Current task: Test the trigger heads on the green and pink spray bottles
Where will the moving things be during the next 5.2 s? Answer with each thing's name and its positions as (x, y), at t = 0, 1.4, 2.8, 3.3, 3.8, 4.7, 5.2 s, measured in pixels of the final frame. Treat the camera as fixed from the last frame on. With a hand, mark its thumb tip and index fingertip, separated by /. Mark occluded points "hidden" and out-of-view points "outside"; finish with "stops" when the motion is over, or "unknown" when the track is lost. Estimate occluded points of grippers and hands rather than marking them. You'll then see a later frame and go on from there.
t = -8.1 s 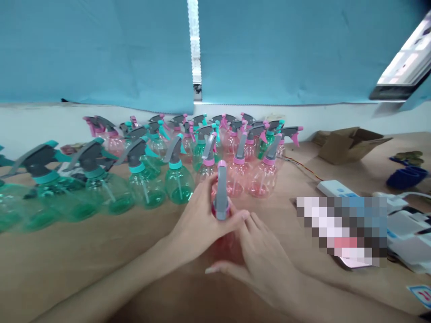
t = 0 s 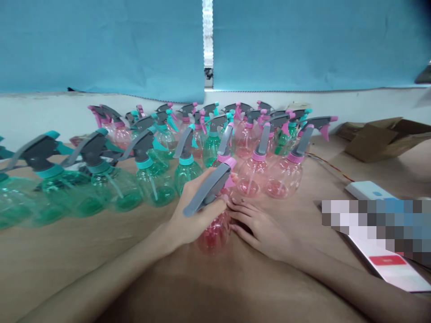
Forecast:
pink spray bottle with grey trigger head: (212, 212) (213, 213) hidden (218, 210) (222, 217) (265, 229) (338, 171)
right hand: (233, 227)/(223, 214) (233, 227)/(223, 215) (235, 225)/(223, 214) (237, 224)/(229, 213) (252, 214)/(238, 203) unknown

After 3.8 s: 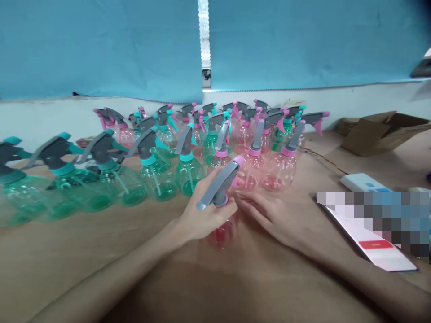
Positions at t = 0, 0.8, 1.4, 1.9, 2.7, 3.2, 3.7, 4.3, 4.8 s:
pink spray bottle with grey trigger head: (221, 208) (248, 213) (315, 165) (298, 162) (307, 163) (304, 164) (305, 164) (314, 169) (314, 169)
left hand: (231, 201)/(236, 188) (290, 248)/(267, 173) (212, 205)/(211, 198) (218, 207)/(219, 203) (236, 208)/(243, 207) (236, 209)/(242, 207) (235, 209)/(241, 206) (177, 230)/(185, 218) (102, 255)/(114, 239)

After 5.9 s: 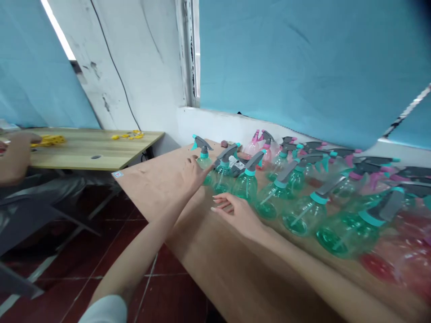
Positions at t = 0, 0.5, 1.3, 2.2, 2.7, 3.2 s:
green spray bottle with grey trigger head: (203, 161) (202, 164) (209, 201) outside outside outside
left hand: (213, 164)/(199, 157) (204, 161)/(201, 156) (211, 208)/(210, 192) outside outside outside
right hand: (215, 208)/(214, 200) (215, 206)/(214, 199) (220, 235)/(227, 204) outside/(395, 289) outside/(420, 299) outside

